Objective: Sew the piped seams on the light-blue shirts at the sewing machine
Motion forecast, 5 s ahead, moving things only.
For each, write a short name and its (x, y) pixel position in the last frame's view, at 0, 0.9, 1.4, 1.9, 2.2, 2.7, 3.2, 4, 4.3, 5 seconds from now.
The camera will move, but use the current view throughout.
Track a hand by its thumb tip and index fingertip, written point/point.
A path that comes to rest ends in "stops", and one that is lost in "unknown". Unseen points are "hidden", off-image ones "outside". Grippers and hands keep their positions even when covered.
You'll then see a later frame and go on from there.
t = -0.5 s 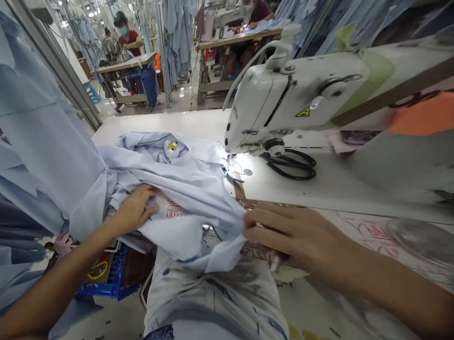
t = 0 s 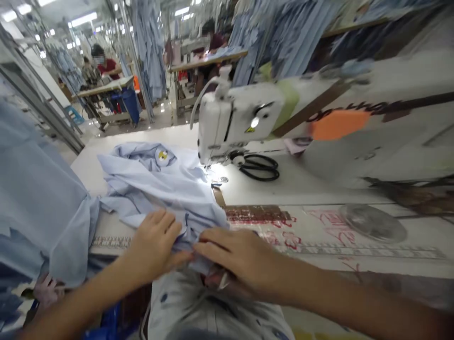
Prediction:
light-blue shirt with cartoon patch: (165, 189) (158, 196) (160, 193) (159, 193) (160, 192) (160, 193) (159, 193) (165, 202) (153, 207) (155, 203)
small thread snips: (223, 280) (219, 281) (222, 268) (226, 257) (228, 250) hidden hidden (223, 218) (224, 219) (227, 222)
left hand: (189, 242)/(177, 234) (185, 235)/(180, 216) (180, 238)/(189, 231) (185, 244)/(194, 239) (188, 253)/(196, 247) (187, 253)/(196, 245) (188, 252)/(197, 245) (182, 187)/(184, 188) (197, 183)/(198, 170) (202, 182)/(209, 183)
right hand: (214, 265)/(202, 253) (216, 261)/(197, 255) (214, 253)/(198, 249) (219, 251)/(197, 243) (223, 257)/(209, 244) (226, 239)/(207, 237) (225, 246)/(203, 235) (228, 217)/(209, 208) unknown

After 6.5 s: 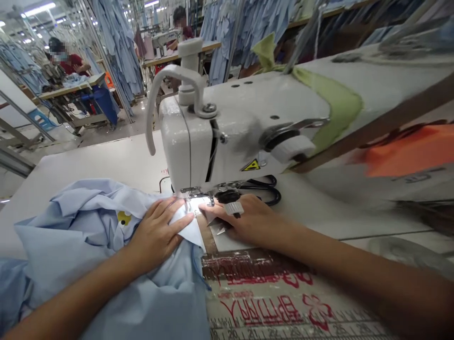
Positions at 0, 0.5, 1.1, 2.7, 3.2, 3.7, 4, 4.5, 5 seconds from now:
light-blue shirt with cartoon patch: (121, 250) (122, 251) (121, 257) (78, 278) (93, 314) (118, 295) (117, 319) (120, 300) (124, 287)
small thread snips: (223, 228) (221, 230) (218, 243) hidden outside outside hidden outside (239, 296)
right hand: (224, 218)/(210, 212) (224, 222)/(208, 215) (218, 236)/(203, 225) unknown

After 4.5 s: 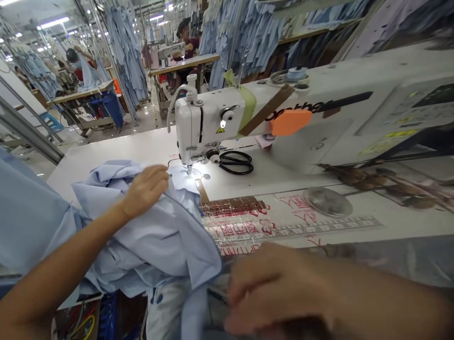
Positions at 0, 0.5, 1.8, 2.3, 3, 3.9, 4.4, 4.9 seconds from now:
light-blue shirt with cartoon patch: (145, 231) (145, 230) (145, 216) (142, 215) (141, 217) (140, 214) (141, 214) (145, 215)
small thread snips: (232, 212) (222, 210) (203, 203) (208, 207) (209, 208) (204, 180) stops
left hand: (163, 187)/(164, 193) (180, 203)/(175, 206) (191, 179)/(195, 177) (194, 182)/(198, 180) (190, 179)/(195, 177) (183, 175)/(193, 176) (197, 180)/(199, 181) (191, 186)/(198, 184)

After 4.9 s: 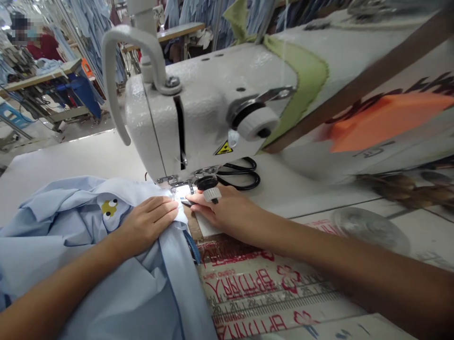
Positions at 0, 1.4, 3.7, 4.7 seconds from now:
small thread snips: (190, 203) (193, 220) (210, 306) (188, 209)
blue piping strip: (194, 248) (189, 241) (210, 188) (210, 188)
left hand: (172, 221)/(182, 214) (169, 218)/(180, 212) (137, 245)/(139, 223) (171, 237)/(186, 229)
right hand: (195, 203)/(193, 205) (190, 232)/(195, 220) (200, 275)/(179, 266) (194, 209)/(179, 201)

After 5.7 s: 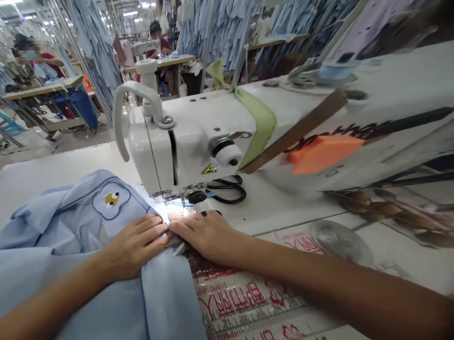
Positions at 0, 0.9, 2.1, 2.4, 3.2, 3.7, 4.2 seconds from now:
light-blue shirt with cartoon patch: (106, 255) (104, 268) (97, 270) (99, 271) (99, 274) (97, 276) (97, 267)
small thread snips: (180, 247) (183, 223) (189, 247) (181, 244) (185, 228) (184, 240) (185, 257)
left hand: (163, 250)/(173, 242) (164, 253)/(174, 248) (155, 259)/(164, 254) (155, 261)/(166, 252) (166, 267)/(170, 264) (167, 267)/(170, 265) (172, 268)/(173, 266)
right hand: (181, 230)/(175, 227) (183, 223)/(171, 217) (181, 234)/(175, 229) (179, 230)/(168, 227) (186, 226)/(177, 212) (191, 228)/(180, 223) (178, 236)/(173, 235)

